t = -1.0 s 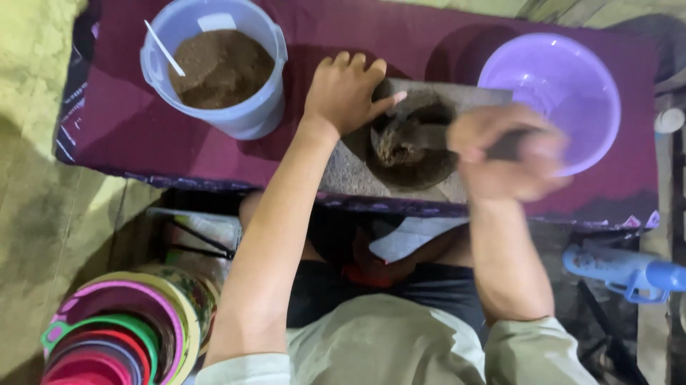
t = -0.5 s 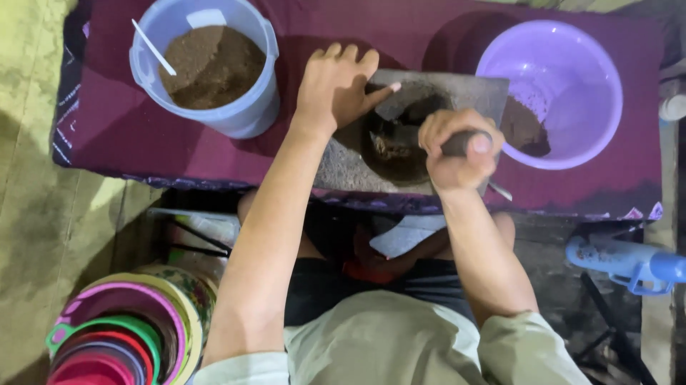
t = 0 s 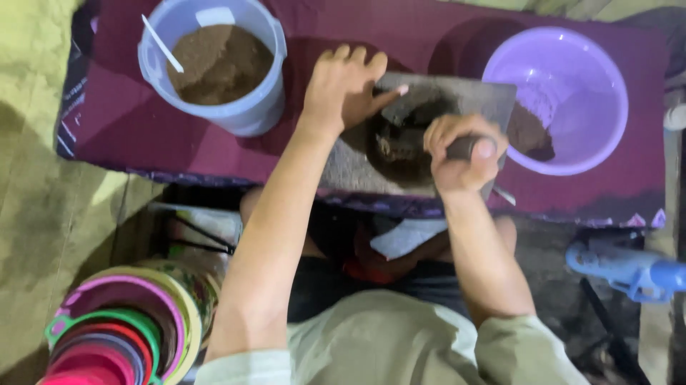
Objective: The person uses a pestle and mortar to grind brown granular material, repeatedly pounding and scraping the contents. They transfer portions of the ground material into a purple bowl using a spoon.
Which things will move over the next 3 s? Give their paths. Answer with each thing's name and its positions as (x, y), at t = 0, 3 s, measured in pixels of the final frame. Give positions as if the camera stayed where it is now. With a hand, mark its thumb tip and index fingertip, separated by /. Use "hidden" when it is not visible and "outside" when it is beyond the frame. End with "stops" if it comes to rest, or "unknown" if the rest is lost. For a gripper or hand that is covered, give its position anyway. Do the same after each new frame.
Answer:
dark gray cylindrical pestle: (437, 144) (443, 157)
right hand: (478, 145)/(440, 147) (504, 181)/(458, 174)

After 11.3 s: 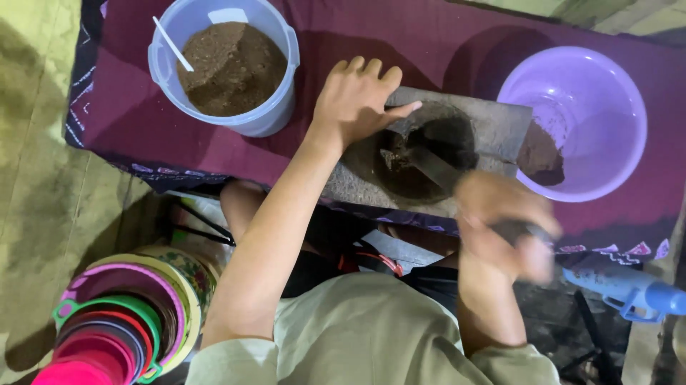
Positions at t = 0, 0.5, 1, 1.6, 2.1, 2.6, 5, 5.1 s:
dark gray cylindrical pestle: (466, 195) (465, 172) (449, 174) (463, 178) (494, 194) (517, 214) (500, 225) (489, 209)
left hand: (421, 102)/(381, 82) (423, 101)/(383, 78) (420, 99)/(378, 81) (416, 115)/(380, 92) (422, 110)/(385, 89) stops
right hand: (501, 207)/(472, 199) (514, 206)/(470, 196) (486, 205)/(442, 186) (502, 214)/(448, 199) (527, 219)/(469, 196) (602, 287)/(515, 246) (610, 301)/(572, 304) (594, 275)/(583, 304)

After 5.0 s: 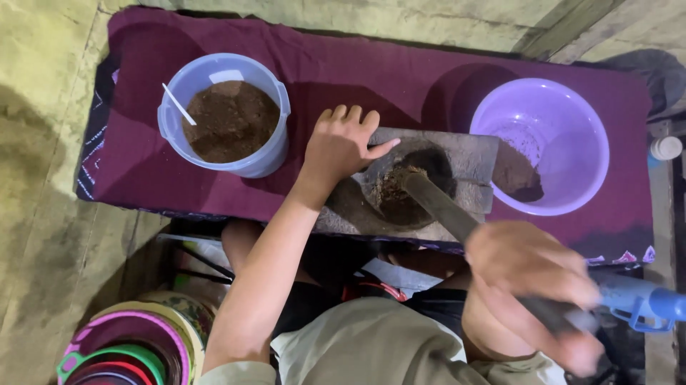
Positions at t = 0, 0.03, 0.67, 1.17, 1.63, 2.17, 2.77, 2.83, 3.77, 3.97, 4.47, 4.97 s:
dark gray cylindrical pestle: (477, 237) (468, 225) (455, 211) (483, 248) (459, 237) (533, 264) (492, 241) (506, 252) (410, 204) (419, 176) (461, 145) (457, 130)
left hand: (402, 138)/(360, 130) (402, 138)/(361, 130) (399, 144)/(361, 133) (396, 148)/(364, 132) (405, 142)/(370, 134) (406, 157)/(370, 139) (403, 156)/(367, 137) (401, 152)/(367, 130) (396, 145)/(369, 125) (398, 144)/(367, 127) (410, 144)/(384, 118) (502, 125)/(492, 100)
right hand: (579, 297)/(546, 303) (567, 276)/(559, 303) (493, 227)/(462, 213) (560, 327)/(487, 282) (498, 252)/(508, 278) (581, 314)/(503, 287) (519, 304)/(477, 286) (529, 355)/(489, 332) (454, 227)/(418, 214) (479, 178)/(427, 154) (483, 139)/(473, 93) (426, 165)/(449, 125)

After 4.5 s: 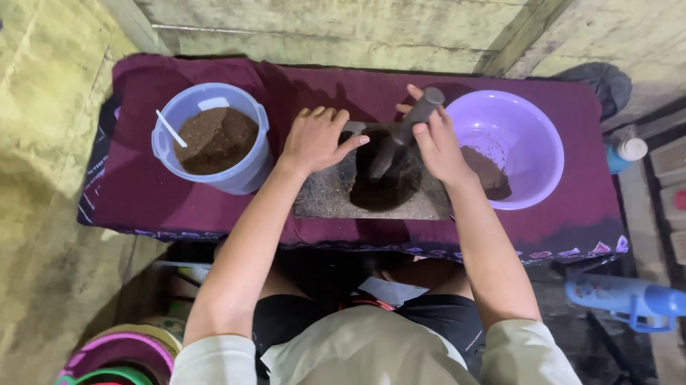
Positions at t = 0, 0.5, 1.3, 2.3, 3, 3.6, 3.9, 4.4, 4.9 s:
dark gray cylindrical pestle: (404, 133) (404, 124) (367, 143) (397, 157) (396, 155) (404, 156) (393, 160) (389, 168) (388, 159)
left hand: (367, 139)/(345, 121) (434, 112)/(425, 94) (388, 112)/(373, 152) (405, 127)/(386, 156) (393, 131)/(381, 158) (404, 136)/(387, 183) (401, 139)/(384, 165) (395, 146)/(381, 169) (388, 141)/(378, 161)
right hand: (418, 124)/(409, 90) (385, 159)/(401, 123) (401, 155)/(413, 131) (400, 152)/(421, 132) stops

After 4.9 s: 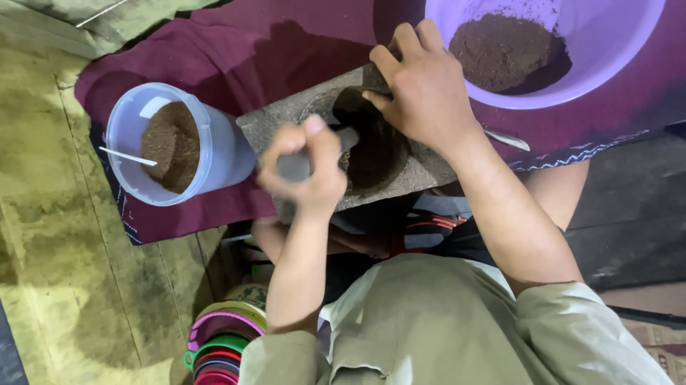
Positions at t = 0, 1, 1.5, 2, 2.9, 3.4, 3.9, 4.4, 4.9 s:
dark gray cylindrical pestle: (318, 154) (285, 193) (303, 120) (311, 88) (319, 107) (318, 105) (317, 94) (316, 94) (314, 100)
metal spoon: (496, 136) (496, 136) (496, 136) (496, 136) (516, 159) (480, 215) (364, 194) (350, 181) (347, 187)
left hand: (307, 130)/(306, 162) (273, 176)/(278, 227) (319, 80)/(314, 107) (328, 66)/(310, 65) (331, 86)/(311, 77) (333, 91)/(315, 82) (327, 82)/(306, 77) (327, 81)/(306, 82) (326, 84)/(307, 92)
right hand: (368, 95)/(386, 59) (365, 96)/(383, 60) (363, 95)/(376, 58) (455, 95)/(449, 84) (526, 152)/(528, 154) (509, 186)/(519, 189) (392, 181)/(396, 181) (373, 175)/(375, 182) (366, 179)/(363, 185)

